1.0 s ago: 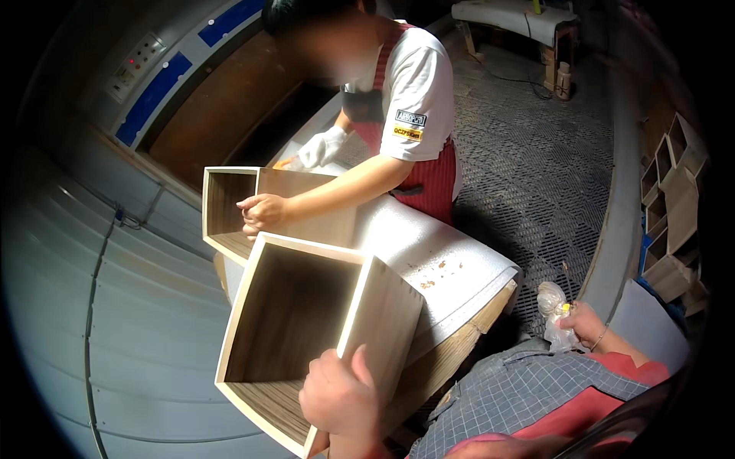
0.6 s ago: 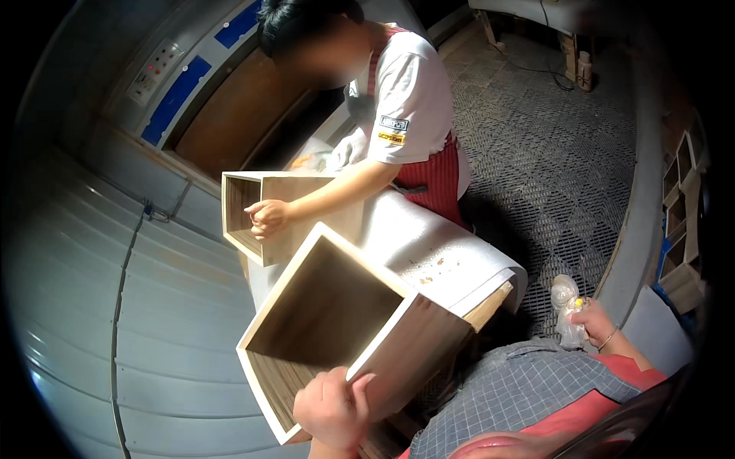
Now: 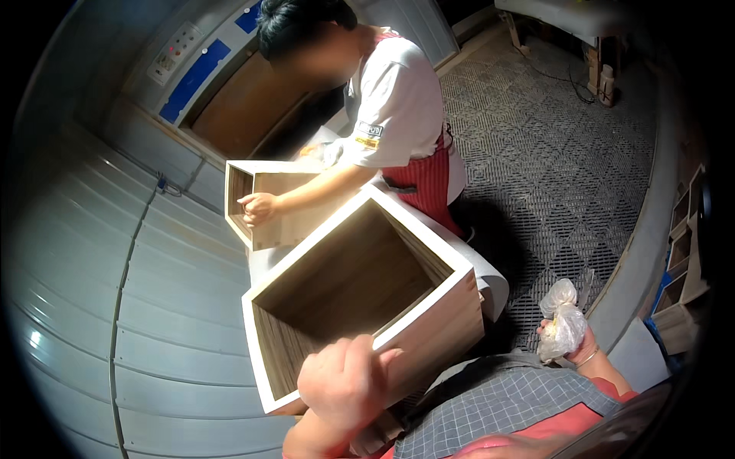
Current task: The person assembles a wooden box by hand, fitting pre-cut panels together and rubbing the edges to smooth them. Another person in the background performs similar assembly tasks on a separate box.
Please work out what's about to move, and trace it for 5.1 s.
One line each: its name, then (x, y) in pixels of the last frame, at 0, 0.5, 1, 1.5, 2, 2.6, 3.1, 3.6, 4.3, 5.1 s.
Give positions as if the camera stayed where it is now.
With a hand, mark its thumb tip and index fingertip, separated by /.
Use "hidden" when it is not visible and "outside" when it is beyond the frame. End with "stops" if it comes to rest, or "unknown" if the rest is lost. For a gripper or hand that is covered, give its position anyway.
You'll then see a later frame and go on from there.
open wooden box: (365, 301) (338, 306) (321, 296) (328, 289) (332, 293) (349, 299) (454, 270) (476, 205) (486, 80) (624, 87)
plastic putty bag with scraper: (562, 321) (537, 319) (502, 334) (500, 335) (499, 336) (497, 337) (535, 343) (524, 353) (568, 340) (637, 227)
left hand: (396, 347)/(368, 347) (344, 339)/(317, 333) (323, 337)/(296, 328) (301, 333)/(269, 334) (295, 322)/(268, 323) (285, 334)/(266, 336) (380, 279)/(360, 270) (387, 178)/(368, 169) (442, 93)/(405, 85) (590, 27)/(580, 21)
right hand: (571, 308)/(553, 311) (549, 309)/(526, 307) (507, 328)/(493, 330) (507, 328)/(488, 330) (508, 330)/(490, 332) (510, 340)/(493, 335) (513, 373)/(524, 344) (523, 359)/(517, 350) (573, 324)/(567, 317) (635, 227)/(632, 224)

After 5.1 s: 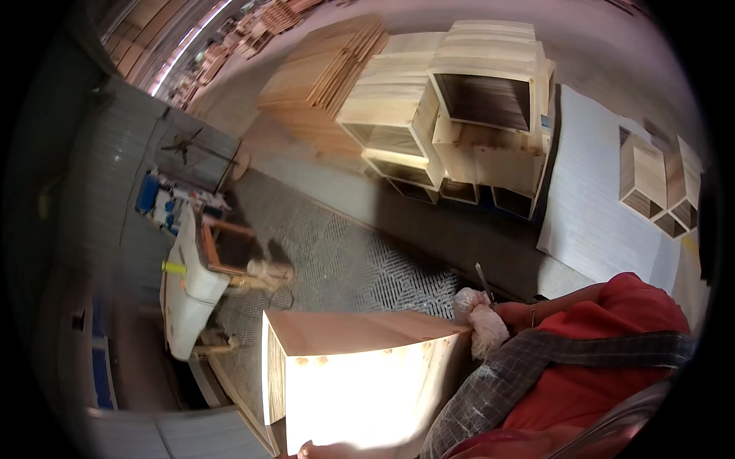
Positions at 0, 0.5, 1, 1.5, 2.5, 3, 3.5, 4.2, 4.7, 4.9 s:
open wooden box: (358, 379) (312, 193) (342, 101) (369, 79) hidden hidden hidden hidden hidden hidden
plastic putty bag with scraper: (480, 319) (463, 252) (433, 175) (405, 122) (433, 304) (403, 340) (412, 365) outside (615, 430) (620, 436)
left hand: (295, 424)/(284, 427) (230, 171)/(217, 191) (288, 36)/(279, 47) (353, 16)/(350, 22) (358, 113)/(348, 114) (412, 225)/(408, 256) (554, 234)/(568, 243) (609, 305)/(613, 297) (651, 334)/(652, 327) (655, 346)/(656, 338)
right hand: (481, 322)/(480, 328) (445, 256)/(448, 261) (416, 184)/(415, 184) (408, 120)/(401, 113) (437, 309)/(444, 296) (405, 347)/(416, 341) (413, 376)/(424, 373) outside/(552, 453) (616, 428)/(618, 423) (623, 431)/(625, 427)

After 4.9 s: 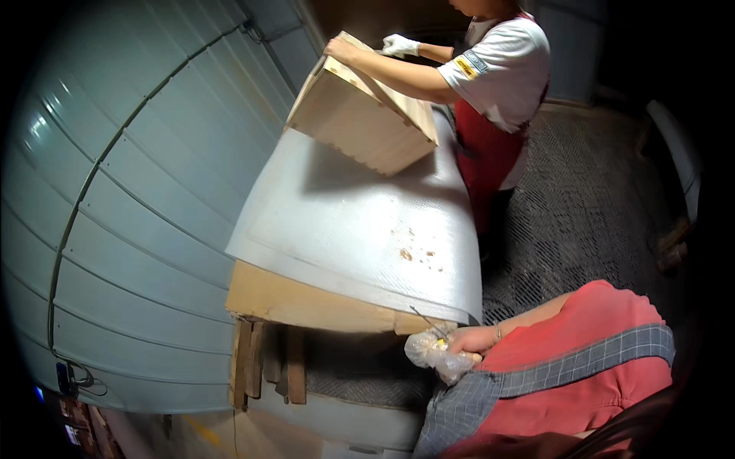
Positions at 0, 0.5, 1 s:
plastic putty bag with scraper: (439, 353) (373, 345) (313, 381)
left hand: (404, 422)/(396, 425) (377, 416)/(372, 421) outside
right hand: (444, 361)/(439, 363) (377, 351)/(373, 356) (318, 377)/(315, 385)

